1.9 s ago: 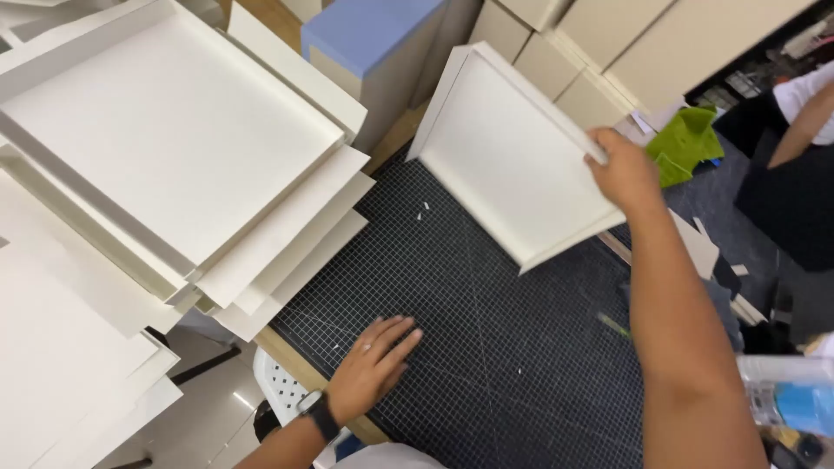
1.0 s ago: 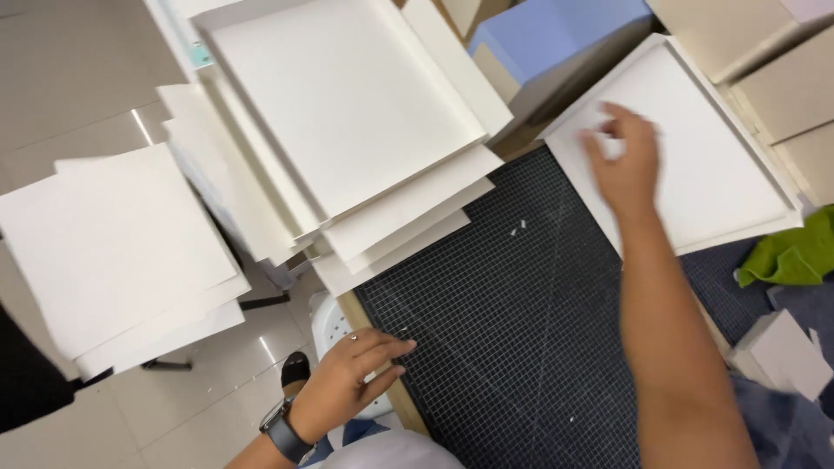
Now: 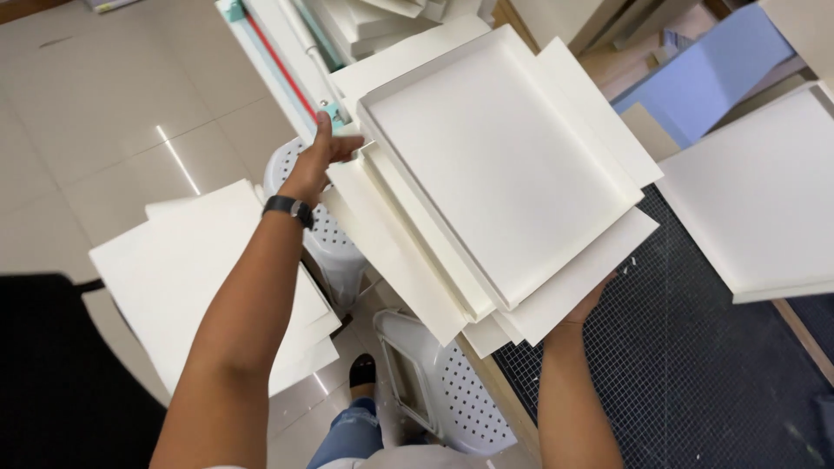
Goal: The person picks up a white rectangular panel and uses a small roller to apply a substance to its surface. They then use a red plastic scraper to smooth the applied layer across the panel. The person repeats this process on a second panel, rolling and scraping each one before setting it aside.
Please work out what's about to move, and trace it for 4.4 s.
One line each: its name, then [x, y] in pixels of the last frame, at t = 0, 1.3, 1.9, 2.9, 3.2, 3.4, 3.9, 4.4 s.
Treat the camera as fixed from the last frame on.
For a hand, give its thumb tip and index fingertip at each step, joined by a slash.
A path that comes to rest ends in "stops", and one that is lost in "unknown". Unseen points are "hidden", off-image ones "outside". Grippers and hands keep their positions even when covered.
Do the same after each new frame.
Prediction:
white box tray with paper flaps: [499, 163] [552, 305] [714, 468] outside outside outside outside outside
stack of white box trays with flaps: [480, 202] [496, 337] [625, 447] [647, 432] outside outside stops
left hand: [318, 110]/[363, 135] [411, 323]/[402, 344] [555, 454]/[557, 463] [585, 466]/[589, 450] outside outside outside unknown
right hand: [578, 244]/[564, 238] outside/[638, 458] outside outside outside outside outside outside

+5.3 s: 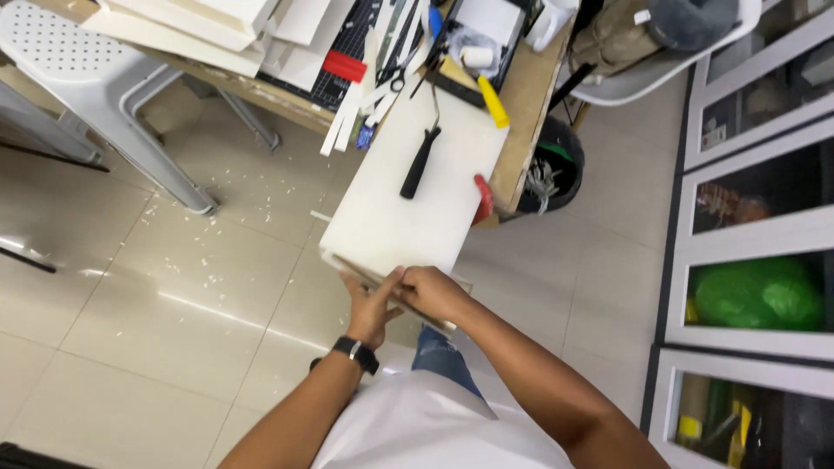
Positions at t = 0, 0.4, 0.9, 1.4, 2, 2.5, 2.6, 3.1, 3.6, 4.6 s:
white box tray with paper flaps: [391, 292] [402, 277] [405, 264] [402, 266] [400, 267] [408, 257] [411, 258] [402, 269] [382, 285] [377, 286]
small yellow-handled roller: [485, 83] [483, 86] [490, 77] [501, 61] [528, 42] [525, 31] [512, 29] [492, 45] [482, 193] [473, 306]
left hand: [404, 261]/[340, 268] [393, 283]/[351, 278] [395, 283]/[364, 277] [388, 272]/[351, 276] [397, 274]/[363, 283] [398, 277]/[399, 292] [398, 278]/[399, 291] [394, 280]/[387, 291] [376, 278]/[372, 282] [373, 282]/[373, 281]
right hand: [398, 290]/[394, 284] [480, 114]/[498, 89] [509, 100]/[511, 83] [518, 73]/[524, 56] [549, 30]/[543, 33] [536, 20]/[536, 20] [528, 22]/[527, 21] [512, 35]/[509, 34] [509, 204]/[498, 184] [499, 332]/[483, 312]

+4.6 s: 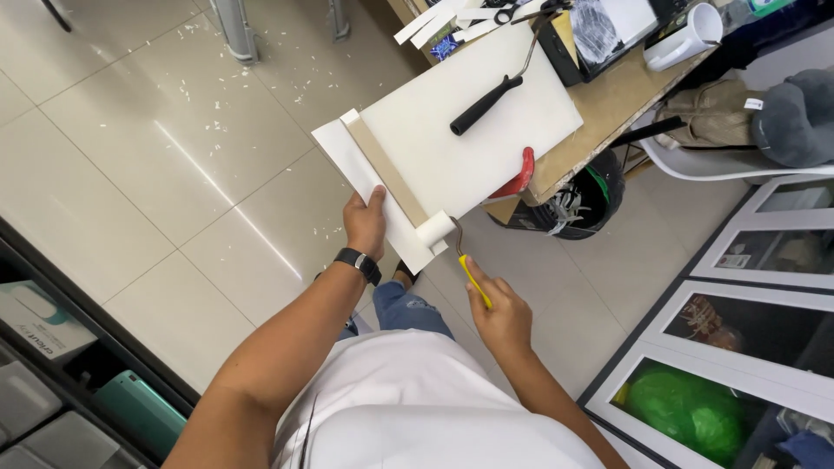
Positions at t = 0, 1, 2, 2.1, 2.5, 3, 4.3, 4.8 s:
small yellow-handled roller: [461, 258] [450, 247] [396, 186] [418, 212] [374, 153] [377, 152] [370, 134] [374, 130]
right hand: [474, 292]/[470, 265] [459, 279]/[453, 250] [408, 220]/[405, 188] [425, 243]/[422, 210] [385, 184]/[381, 152] [386, 180]/[383, 148] [382, 163]/[378, 132] [387, 159]/[385, 128]

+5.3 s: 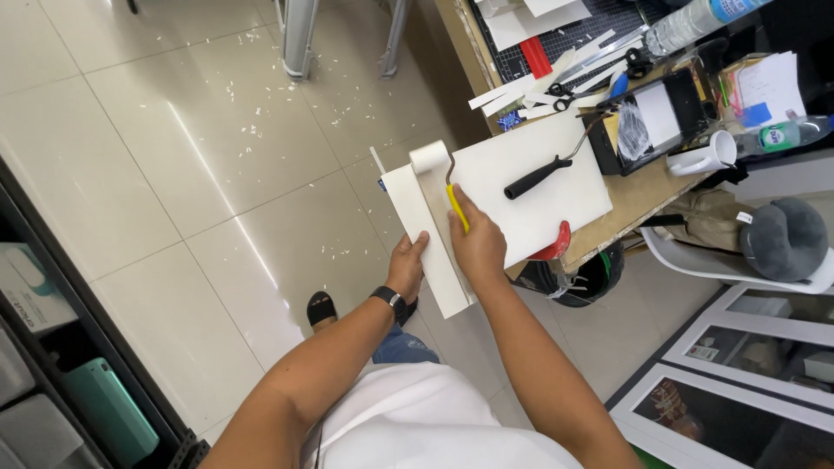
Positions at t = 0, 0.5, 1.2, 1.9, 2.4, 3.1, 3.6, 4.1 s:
white box tray with paper flaps: [427, 238] [424, 235] [428, 231] [426, 231] [426, 226] [445, 231] [457, 214] [427, 139]
small yellow-handled roller: [450, 188] [452, 211] [495, 304] [493, 307] [532, 338] [625, 161] [627, 152] [627, 152]
red plastic scraper: [536, 57] [536, 57] [536, 57] [536, 57] [536, 57] [536, 57] [536, 57] [537, 37]
left hand: [426, 226]/[433, 227] [425, 227]/[429, 224] [423, 226]/[424, 220] [418, 227]/[420, 220] [418, 227]/[421, 222] [462, 252]/[440, 240] [446, 226]/[458, 218] [451, 170]/[458, 178]
right hand: [456, 221]/[460, 194] [459, 245]/[460, 216] [499, 334]/[500, 305] [497, 339]/[500, 312] [530, 368]/[539, 341] [626, 162]/[633, 165] [532, 132]/[528, 128] [526, 45]/[552, 33]

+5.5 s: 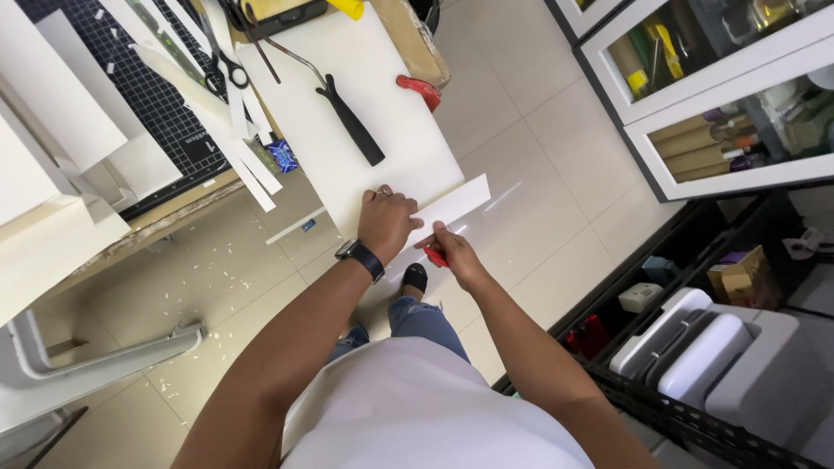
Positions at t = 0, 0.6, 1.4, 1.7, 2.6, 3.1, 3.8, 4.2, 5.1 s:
white box tray with paper flaps: [427, 218] [415, 221] [413, 222] [413, 217] [410, 225] [417, 226] stops
red plastic scraper: [435, 255] [435, 246] [477, 189] [496, 175] [383, 239] [397, 231] [374, 247] [366, 262] [396, 234]
left hand: [419, 223]/[412, 217] [411, 261]/[427, 225] [393, 255]/[412, 217] [394, 254]/[411, 216] [391, 263]/[354, 209] [384, 264]/[342, 237] [384, 268]/[348, 242] [385, 264]/[346, 235] [386, 265]/[363, 250]
right hand: [439, 222]/[418, 247] [432, 215]/[429, 238] [483, 207]/[486, 184] [499, 201]/[503, 174] [412, 257]/[405, 230] [407, 256]/[398, 229] [379, 265]/[366, 242] [373, 266]/[353, 260] [412, 245]/[413, 227]

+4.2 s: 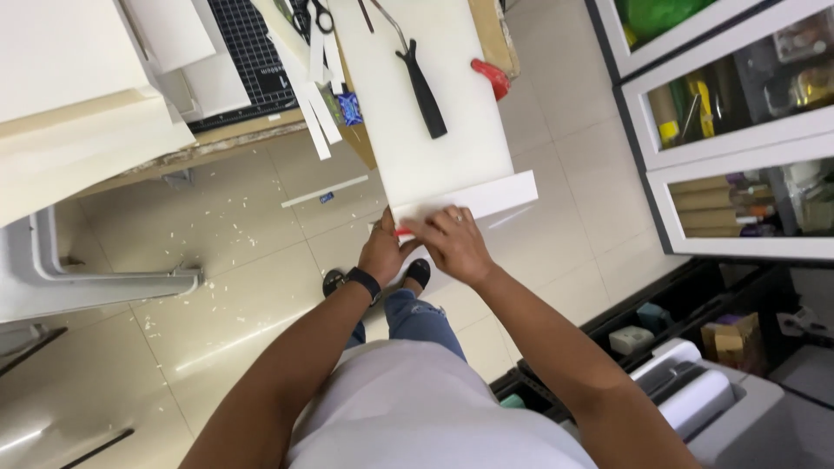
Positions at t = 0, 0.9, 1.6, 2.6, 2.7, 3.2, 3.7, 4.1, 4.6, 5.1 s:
white box tray with paper flaps: [464, 205] [467, 207] [453, 208] [448, 207] [450, 211] [449, 212] [448, 211] [445, 211] [448, 208] [468, 207]
red plastic scraper: [405, 232] [441, 213] [532, 181] [527, 183] [530, 177] [514, 186] [500, 205] [483, 205] [469, 215] [441, 199]
left hand: [426, 237]/[393, 201] [429, 237]/[407, 219] [416, 241]/[392, 227] [419, 238]/[395, 221] [419, 240]/[393, 224] [425, 241]/[392, 221] [425, 240]/[390, 216] [427, 238]/[389, 213] [426, 240]/[396, 218] [442, 237]/[412, 213]
right hand: [420, 233]/[404, 222] [457, 224]/[463, 206] [527, 208]/[535, 180] [531, 192]/[530, 180] [532, 187]/[532, 175] [527, 190]/[517, 183] [508, 199]/[498, 193] [497, 203]/[484, 198] [478, 208]/[465, 202] [457, 202]/[442, 195]

